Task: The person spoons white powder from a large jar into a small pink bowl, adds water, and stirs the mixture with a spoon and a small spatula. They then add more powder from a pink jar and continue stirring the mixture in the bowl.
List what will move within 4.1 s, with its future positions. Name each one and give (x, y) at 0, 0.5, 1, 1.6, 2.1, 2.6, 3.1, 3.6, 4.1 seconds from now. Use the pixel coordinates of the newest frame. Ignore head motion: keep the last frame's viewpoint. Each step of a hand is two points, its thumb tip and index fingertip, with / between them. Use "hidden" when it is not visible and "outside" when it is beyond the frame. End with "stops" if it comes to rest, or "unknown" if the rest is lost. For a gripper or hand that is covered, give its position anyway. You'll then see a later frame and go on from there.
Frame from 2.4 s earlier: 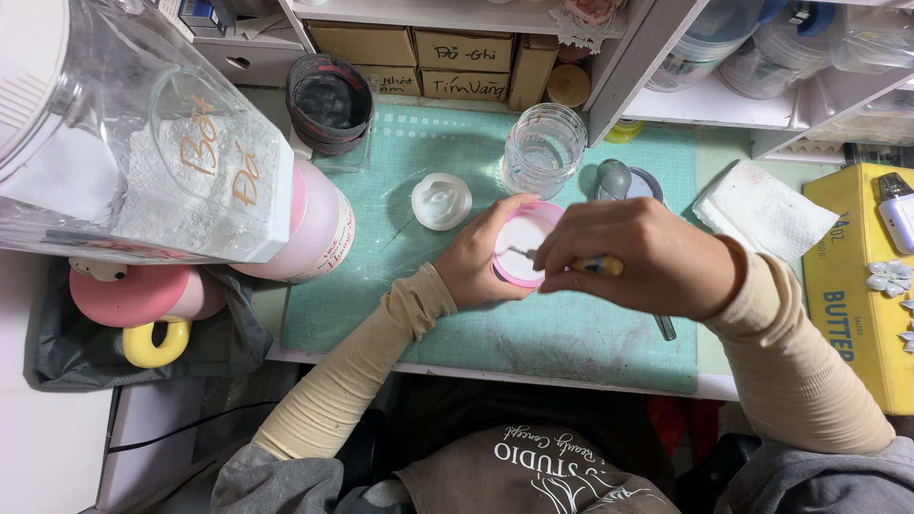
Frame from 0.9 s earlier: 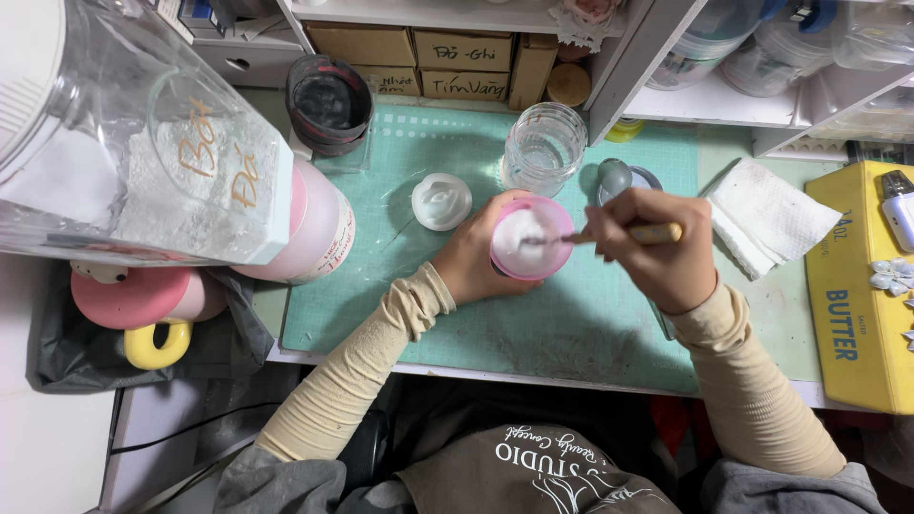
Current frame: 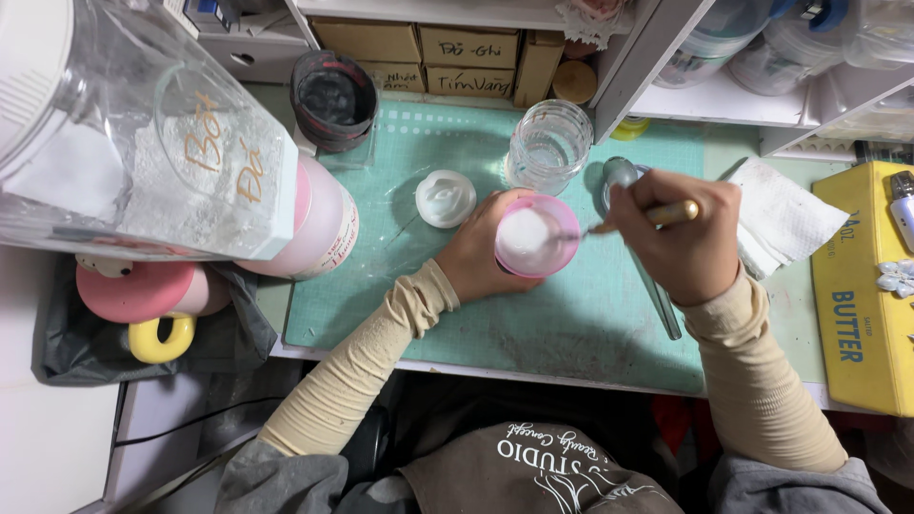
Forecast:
palette knife with wooden handle: (617, 226) (613, 230) (587, 232) (604, 235) (595, 232) (606, 214) (615, 218) (607, 229) (585, 216)
right hand: (603, 197)/(613, 218) (602, 192)/(612, 216) (593, 198)/(606, 217) (598, 193)/(616, 219) (600, 194)/(612, 213) (606, 180)/(620, 207) (609, 181)/(616, 206) (605, 188)/(612, 211) (583, 183)/(594, 203)

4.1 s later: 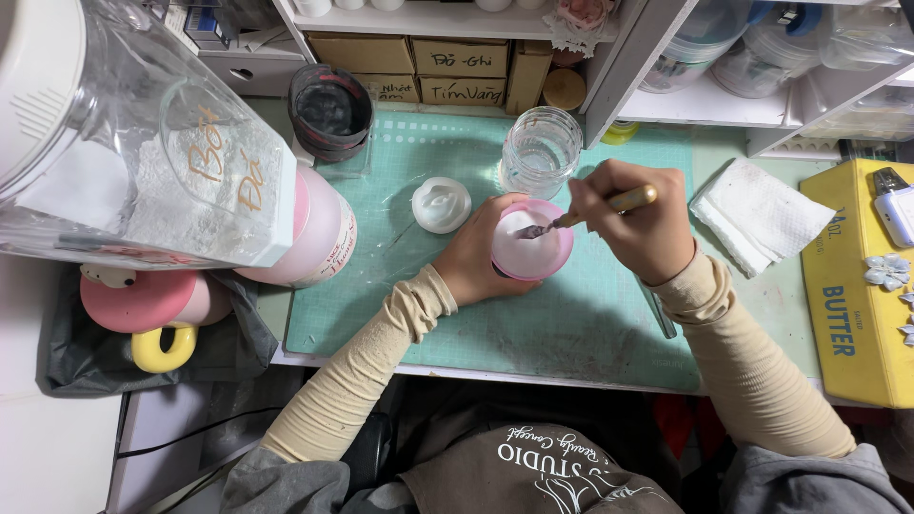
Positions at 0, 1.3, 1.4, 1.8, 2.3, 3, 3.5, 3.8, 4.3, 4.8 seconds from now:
palette knife with wooden handle: (577, 217) (595, 216) (586, 230) (597, 214) (601, 215) (590, 225) (584, 218) (580, 212) (537, 186) (565, 207)
right hand: (574, 185)/(586, 204) (595, 182)/(604, 208) (587, 190)/(599, 213) (593, 180)/(608, 208) (594, 181)/(601, 207) (589, 186)/(599, 210) (593, 180)/(597, 201) (577, 176)/(587, 197) (509, 161)/(533, 171) (555, 165)/(570, 186)

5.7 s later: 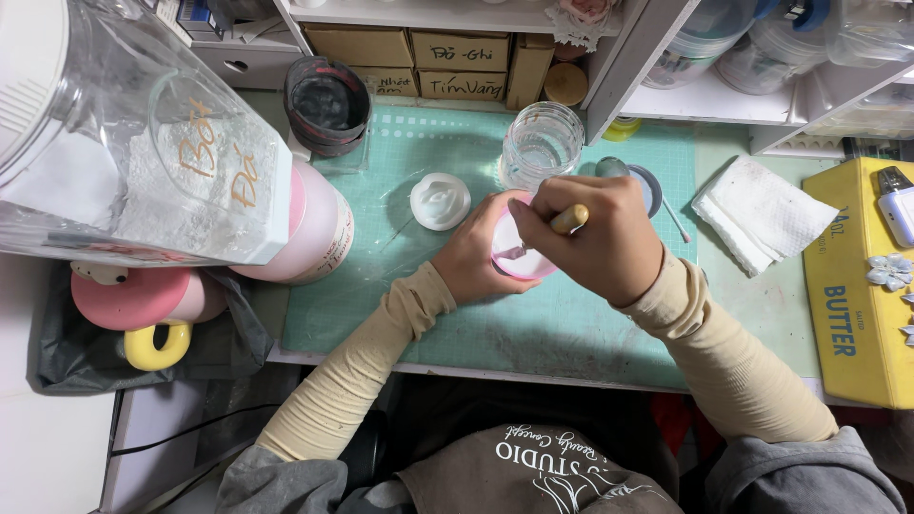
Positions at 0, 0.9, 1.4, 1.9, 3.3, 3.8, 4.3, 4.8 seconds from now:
palette knife with wooden handle: (540, 237) (582, 242) (585, 230) (599, 224) (595, 228) (598, 223) (605, 220) (597, 218)
right hand: (521, 208)/(546, 221) (556, 217)/(583, 231) (565, 199)/(588, 214) (590, 191)/(601, 213) (589, 188)/(595, 211) (588, 186)/(595, 207) (592, 185)/(594, 207) (583, 180)/(593, 204)

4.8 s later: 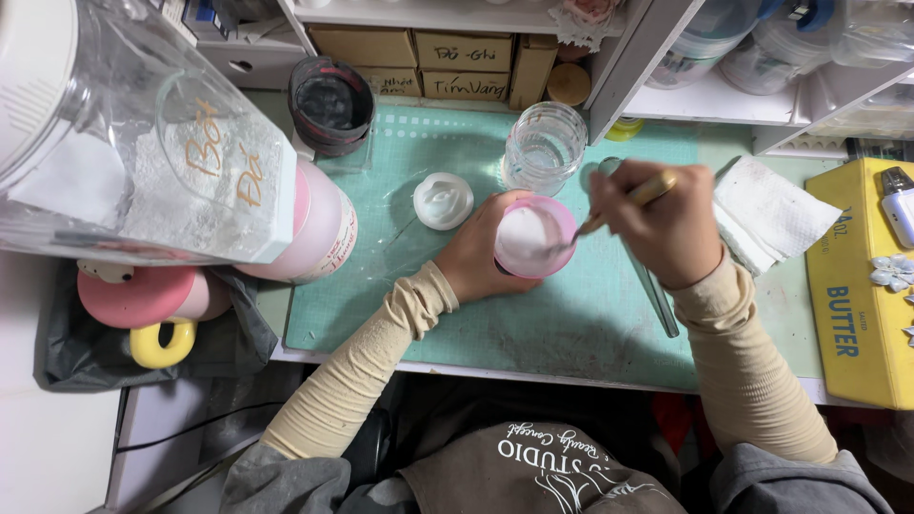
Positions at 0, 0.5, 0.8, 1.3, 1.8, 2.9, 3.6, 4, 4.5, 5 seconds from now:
palette knife with wooden handle: (600, 220) (534, 232) (579, 186) (603, 217) (606, 211) (590, 206) (590, 218) (617, 246) (639, 242) (669, 275)
right hand: (586, 182)/(596, 206) (516, 238)/(532, 229) (554, 168)/(574, 171) (584, 181)/(597, 202) (598, 174)/(610, 201) (580, 178)/(592, 202) (570, 239)/(570, 224) (611, 235)/(614, 236) (669, 253)/(660, 235) (707, 301)/(696, 284)

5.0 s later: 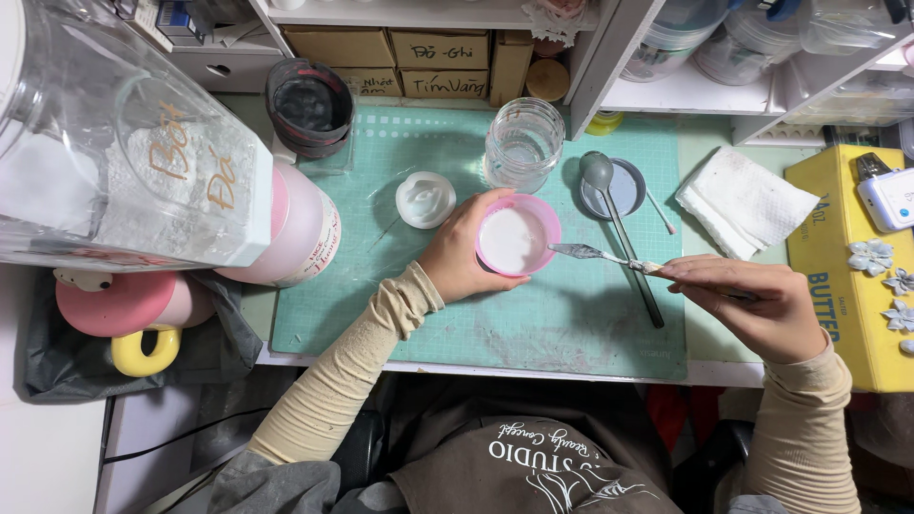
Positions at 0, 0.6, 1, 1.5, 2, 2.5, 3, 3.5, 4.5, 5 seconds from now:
palette knife with wooden handle: (650, 268) (659, 267) (716, 240) (683, 266) (654, 253) stops
large clear jar with white lid: (126, 150) (126, 150) (126, 150) (126, 150) (141, 112) outside outside (90, 170) (196, 232) (185, 231)
pink powder jar: (286, 230) (286, 230) (286, 230) (286, 230) (286, 230) (286, 230) (281, 241) (414, 346) (374, 387) (367, 380)
pink lid with handwriting: (280, 207) (280, 207) (280, 207) (280, 207) (280, 207) (280, 207) (232, 207) (405, 313) (368, 379) (361, 375)
long gray spoon: (626, 244) (626, 244) (626, 244) (626, 244) hidden hidden hidden (393, 254) (422, 332) (419, 328)
left hand: (522, 281)/(511, 191) (525, 283)/(514, 190) (526, 291)/(508, 190) (476, 325)/(437, 240) unknown
right hand: (688, 294)/(677, 276) (707, 271)/(689, 250) (726, 266)/(726, 233) (697, 295)/(669, 269) (685, 272)/(666, 248) (453, 162)/(456, 145) (225, 287)/(189, 174) (376, 444)/(366, 317) (364, 454)/(351, 366) (361, 442)/(349, 356)

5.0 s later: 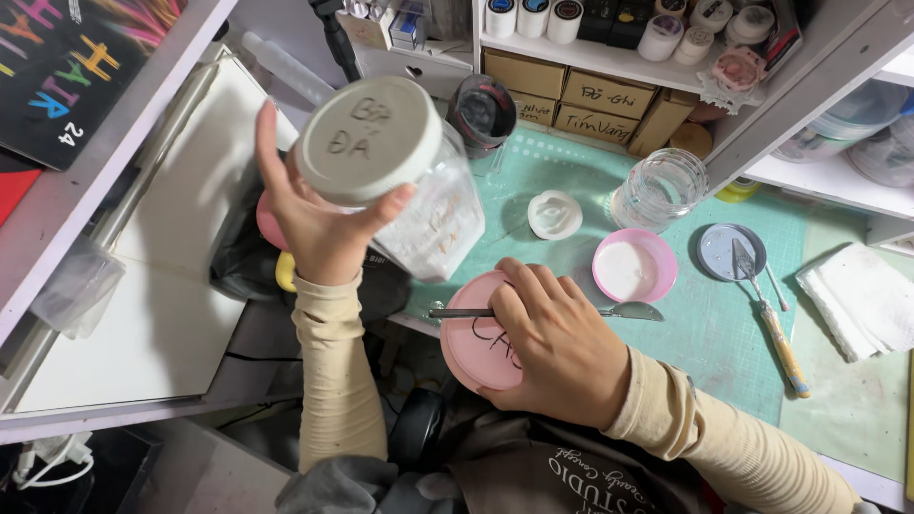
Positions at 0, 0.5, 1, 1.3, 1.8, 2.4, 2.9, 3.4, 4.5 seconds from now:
large clear jar with white lid: (397, 178) (442, 171) (432, 176) stops
pink powder jar: (493, 340) (496, 342) (504, 329) (503, 328) (530, 331) (543, 322) (534, 322) (536, 315) (533, 294)
pink lid with handwriting: (496, 331) (499, 337) (506, 322) (508, 323) (529, 318) (542, 314) (538, 310) (539, 298) (510, 263)
long gray spoon: (546, 311) (546, 316) (554, 313) (551, 306) (759, 302) (581, 334) (583, 329) (588, 328) (584, 281)
left hand: (404, 192)/(271, 108) (474, 197)/(355, 121) (511, 424)/(460, 295) (519, 386)/(490, 280) (523, 411)/(498, 286) (547, 365)/(587, 276) (513, 368)/(588, 271) (568, 375)/(521, 234) (515, 326)/(472, 219)
right hand: (488, 383)/(506, 306) (488, 407)/(510, 305) (478, 368)/(521, 306) (486, 380)/(515, 299) (662, 295)/(724, 296) (525, 375)/(590, 298) (519, 377)/(588, 298) (531, 372)/(597, 295) (580, 272)/(581, 262)

